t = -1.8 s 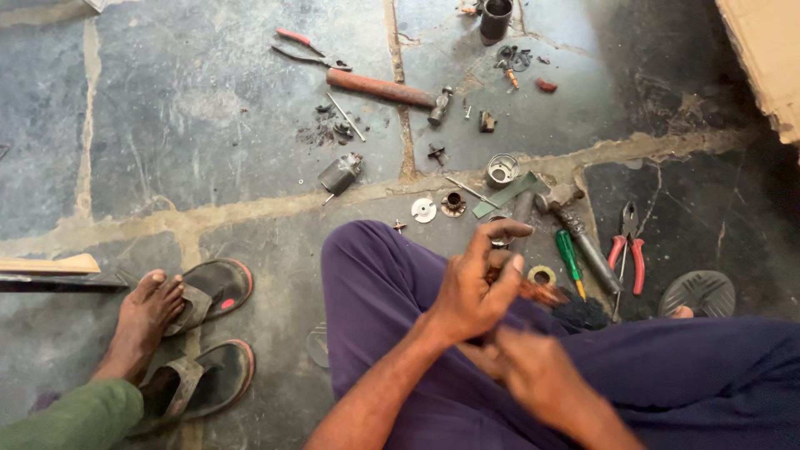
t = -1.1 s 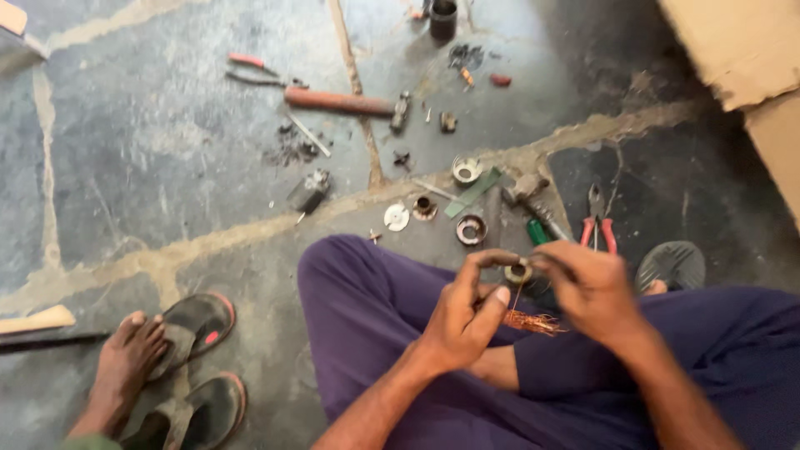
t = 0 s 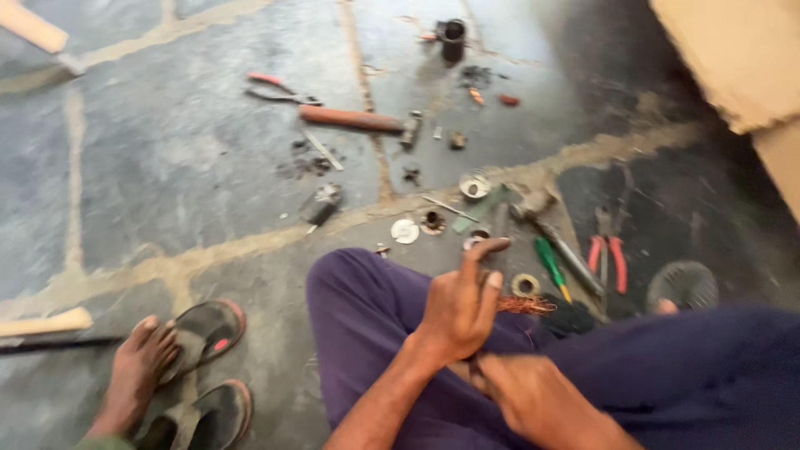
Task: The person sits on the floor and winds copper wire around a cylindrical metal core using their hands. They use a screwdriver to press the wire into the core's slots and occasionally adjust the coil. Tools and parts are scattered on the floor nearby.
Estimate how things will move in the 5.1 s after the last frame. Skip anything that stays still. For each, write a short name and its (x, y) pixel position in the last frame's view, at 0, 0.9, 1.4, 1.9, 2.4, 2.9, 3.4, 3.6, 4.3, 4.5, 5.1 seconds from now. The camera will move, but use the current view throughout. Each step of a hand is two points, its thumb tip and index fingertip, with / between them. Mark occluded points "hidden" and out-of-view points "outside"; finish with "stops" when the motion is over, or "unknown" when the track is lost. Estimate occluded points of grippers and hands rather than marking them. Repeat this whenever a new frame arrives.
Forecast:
copper wire bundle: (515, 304) (528, 299) (536, 297) (544, 288) (569, 258) (591, 268) (565, 258) (555, 254) (570, 261) (567, 261) (526, 246)
left hand: (492, 286)/(494, 252) (484, 296)/(490, 287) (528, 293)/(532, 280) (521, 310)/(537, 279) (536, 277)/(551, 243) (566, 287)/(586, 236) (577, 270)/(588, 251) (579, 258)/(589, 247) (576, 259)/(585, 250) (574, 272)/(587, 253) (531, 256)/(544, 245)

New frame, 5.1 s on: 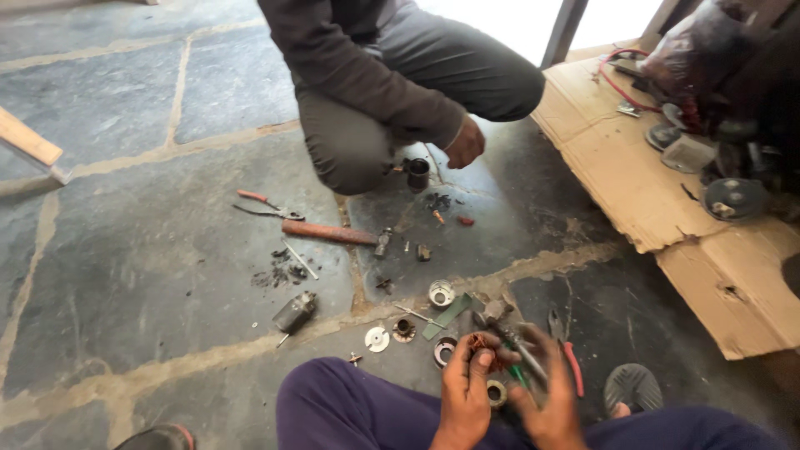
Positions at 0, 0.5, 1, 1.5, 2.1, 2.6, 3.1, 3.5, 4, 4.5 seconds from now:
copper wire bundle: (482, 342) (466, 354) (502, 386) (497, 408) (489, 387) (481, 376) (483, 388) (502, 419) (503, 428) (496, 421)
left hand: (487, 351)/(497, 342) (477, 364)/(478, 345) (504, 396)/(502, 369) (499, 418)/(498, 392) (487, 403)/(485, 382) (479, 387)/(477, 367) (479, 397)/(478, 379) (492, 417)/(492, 395) (490, 425)/(490, 404) (484, 418)/(483, 396)
right hand: (512, 387)/(531, 337) (517, 384)/(510, 373) (504, 412)/(501, 395) (505, 404)/(499, 398) (484, 443)/(480, 432) (476, 445)/(472, 435) (470, 442)/(472, 439) (498, 408)/(488, 396) (497, 407)/(501, 393) (499, 401)/(493, 390)

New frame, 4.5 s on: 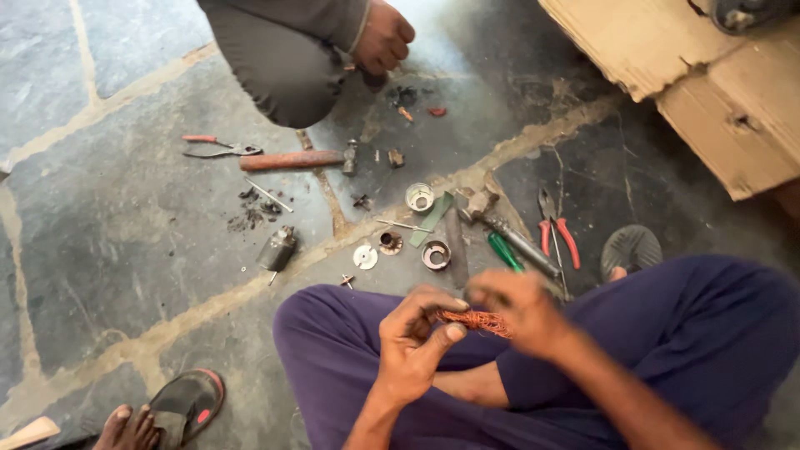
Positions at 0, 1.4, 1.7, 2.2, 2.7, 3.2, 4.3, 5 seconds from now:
copper wire bundle: (476, 321) (453, 323) (442, 305) (458, 320) (454, 311) (457, 324) (448, 329) (440, 303)
left hand: (459, 323)/(456, 303) (439, 329)/(438, 309) (429, 320)/(426, 303) (435, 328)/(436, 312) (438, 320)/(435, 304) (439, 333)/(437, 316) (426, 331)/(426, 315) (438, 312)/(431, 296)
right hand: (481, 300)/(473, 290) (476, 298)/(474, 289) (460, 373)/(455, 364) (462, 382)/(462, 369) (458, 394)/(464, 387) (464, 393)/(469, 385) (484, 322)/(474, 314) (467, 353)/(457, 332)

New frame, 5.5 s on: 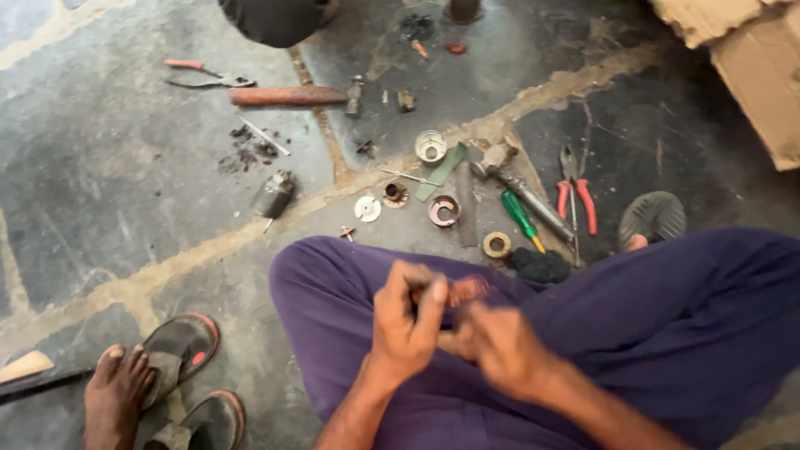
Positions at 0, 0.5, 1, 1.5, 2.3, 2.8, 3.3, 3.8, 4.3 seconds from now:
copper wire bundle: (452, 291) (441, 295) (450, 308) (482, 301) (459, 331) (421, 306) (415, 309) (436, 292) (448, 293)
left hand: (443, 288)/(436, 290) (439, 282)/(424, 291) (446, 290)/(431, 299) (473, 286)/(462, 288) (447, 296)/(436, 303) (404, 287)/(401, 297) (402, 297)/(399, 309) (426, 284)/(416, 294) (434, 273)/(423, 283)
right hand: (455, 334)/(461, 321) (448, 368)/(454, 353) (464, 340)/(472, 315) (491, 342)/(488, 318) (489, 297)/(485, 288) (454, 329)/(449, 323) (455, 320)/(447, 317) (446, 347)/(453, 340) (477, 313)/(471, 306)

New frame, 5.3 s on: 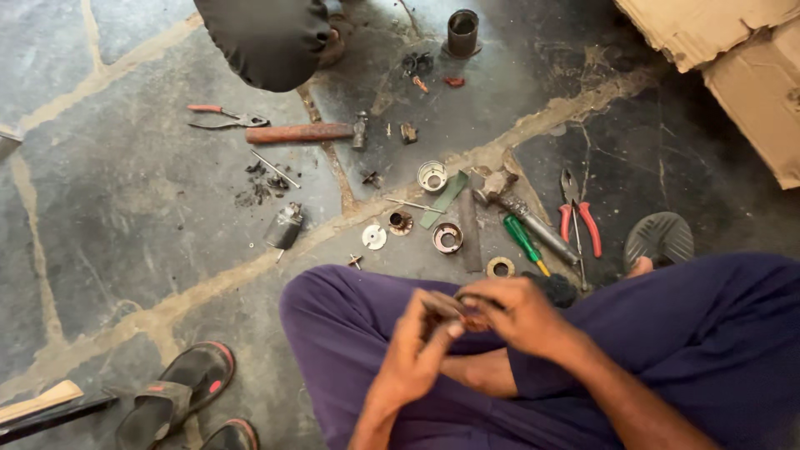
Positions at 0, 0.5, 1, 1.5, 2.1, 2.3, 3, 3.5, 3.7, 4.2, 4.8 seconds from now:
copper wire bundle: (465, 320) (494, 270) (444, 213) (413, 222) (475, 252) (453, 225) (477, 257) (435, 250) (425, 247) (399, 240) (476, 264)
left hand: (454, 319)/(449, 307) (487, 277)/(489, 259) (441, 221)/(443, 203) (434, 215)/(426, 202) (494, 256)/(491, 256) (439, 222)/(454, 211) (497, 257)/(489, 257) (430, 221)/(437, 229) (484, 247)/(477, 262) (381, 218)/(400, 223) (496, 262)/(488, 259)
right hand: (474, 303)/(464, 290) (519, 246)/(506, 234) (476, 276)/(471, 262) (486, 260)/(497, 245) (514, 224)/(507, 232) (498, 241)/(490, 239) (513, 225)/(508, 224) (473, 304)/(474, 297) (502, 246)/(502, 235) (452, 312)/(454, 303) (492, 238)/(496, 235)

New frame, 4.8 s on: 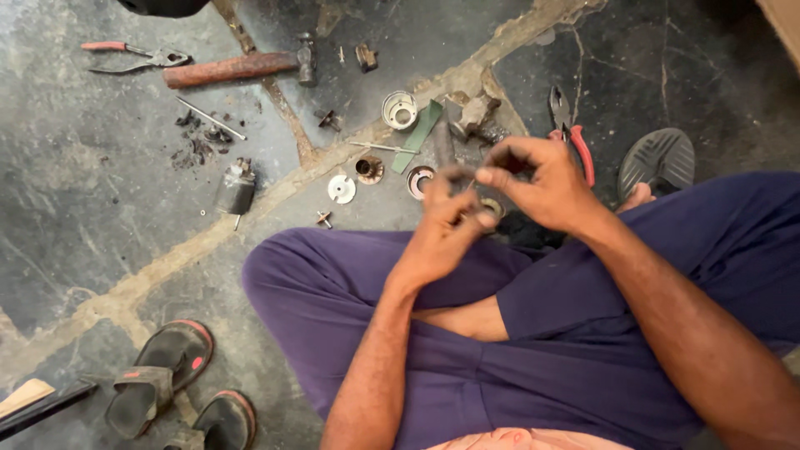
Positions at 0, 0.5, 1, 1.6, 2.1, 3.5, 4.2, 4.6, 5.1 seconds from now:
copper wire bundle: (460, 215) (348, 197) (408, 198) (467, 220) (348, 185) (438, 200) (401, 194) (470, 216) (374, 197)
left hand: (483, 212)/(474, 209) (333, 170)/(355, 170) (411, 185)/(419, 181) (479, 216)/(467, 213) (343, 171)/(355, 169) (448, 202)/(448, 208) (419, 178)/(414, 184) (474, 215)/(476, 207) (355, 174)/(379, 186)
right hand: (477, 183)/(481, 178) (438, 264)/(433, 257) (461, 221)/(463, 214) (486, 171)/(480, 165) (443, 262)/(448, 256) (483, 173)/(487, 169) (468, 250)/(460, 238) (509, 196)/(502, 178) (460, 250)/(463, 241)

